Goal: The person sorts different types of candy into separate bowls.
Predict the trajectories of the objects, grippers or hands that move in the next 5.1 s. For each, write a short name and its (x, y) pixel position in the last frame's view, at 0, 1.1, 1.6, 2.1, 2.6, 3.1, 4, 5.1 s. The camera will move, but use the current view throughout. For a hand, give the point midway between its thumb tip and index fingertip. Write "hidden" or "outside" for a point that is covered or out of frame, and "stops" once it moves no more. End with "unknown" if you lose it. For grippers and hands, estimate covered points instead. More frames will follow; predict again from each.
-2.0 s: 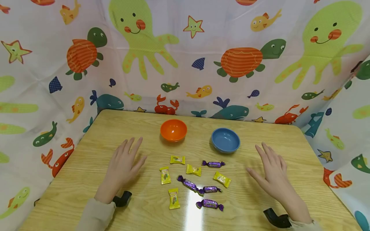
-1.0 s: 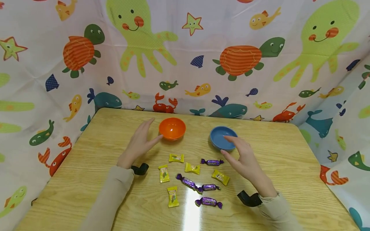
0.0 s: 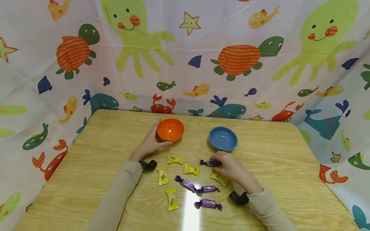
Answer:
purple wrapped candy: (211, 164) (211, 159) (205, 144) (187, 126) (171, 129) (169, 131) stops
right hand: (212, 164) (212, 160) (205, 145) (188, 128) (174, 129) (171, 131) (174, 128) (190, 177)

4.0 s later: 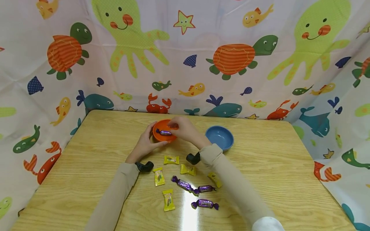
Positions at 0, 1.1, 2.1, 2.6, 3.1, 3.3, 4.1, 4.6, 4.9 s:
purple wrapped candy: (184, 185) (184, 185) (183, 185) (183, 183) (183, 167) (183, 159) (168, 131) (166, 133) (165, 134)
right hand: (170, 128) (186, 177) (187, 185) (188, 183) (188, 168) (187, 160) (172, 132) (169, 134) (169, 135)

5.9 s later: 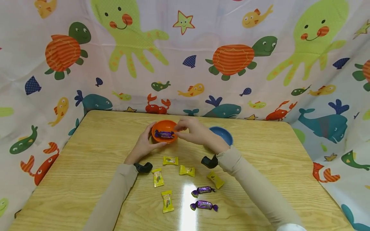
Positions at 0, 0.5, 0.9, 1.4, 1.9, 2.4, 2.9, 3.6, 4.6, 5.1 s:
purple wrapped candy: (204, 190) (204, 190) (204, 190) (204, 189) (203, 190) (201, 180) (194, 160) (176, 131) (164, 132) (163, 134)
right hand: (176, 133) (188, 156) (198, 177) (205, 190) (205, 189) (203, 179) (195, 161) (178, 132) (167, 130) (165, 130)

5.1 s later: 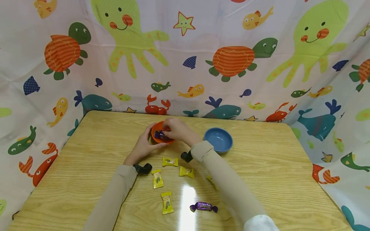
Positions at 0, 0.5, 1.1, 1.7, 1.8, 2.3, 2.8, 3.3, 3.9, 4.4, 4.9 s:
purple wrapped candy: (204, 206) (204, 206) (204, 206) (204, 206) (204, 206) (204, 206) (203, 206) (202, 198) (195, 168) (181, 142) (168, 134)
right hand: (165, 131) (175, 135) (193, 159) (207, 196) (207, 200) (205, 206) (204, 206) (204, 198) (196, 169) (183, 144) (170, 136)

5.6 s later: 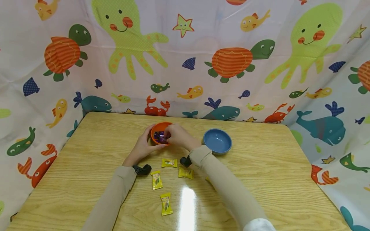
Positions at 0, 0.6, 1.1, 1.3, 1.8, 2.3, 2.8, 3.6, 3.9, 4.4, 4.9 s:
yellow wrapped candy: (169, 163) (169, 163) (169, 163) (169, 163) (169, 163) (169, 163) (169, 164) (171, 174) (177, 178) (193, 170) (211, 148)
left hand: (162, 134) (162, 134) (161, 132) (160, 129) (170, 118) (200, 124) (211, 132) (213, 134) (213, 135) stops
right hand: (168, 139) (166, 138) (170, 136) (174, 137) (181, 151) (175, 163) (173, 163) (176, 173) (182, 178) (196, 171) (213, 150)

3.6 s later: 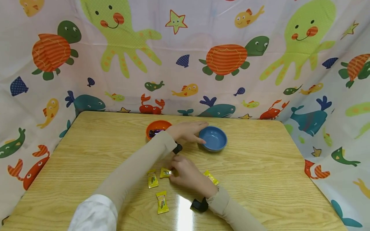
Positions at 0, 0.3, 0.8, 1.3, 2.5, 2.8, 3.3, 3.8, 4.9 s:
yellow wrapped candy: (166, 173) (172, 177) (188, 169) (206, 147) (209, 139) stops
yellow wrapped candy: (184, 175) (184, 175) (184, 175) (184, 175) (184, 175) (184, 175) (184, 175) (184, 175) (190, 180)
right hand: (172, 172) (177, 176) (191, 169) (208, 148) (211, 140) (211, 140) (210, 137) (201, 149) (191, 178)

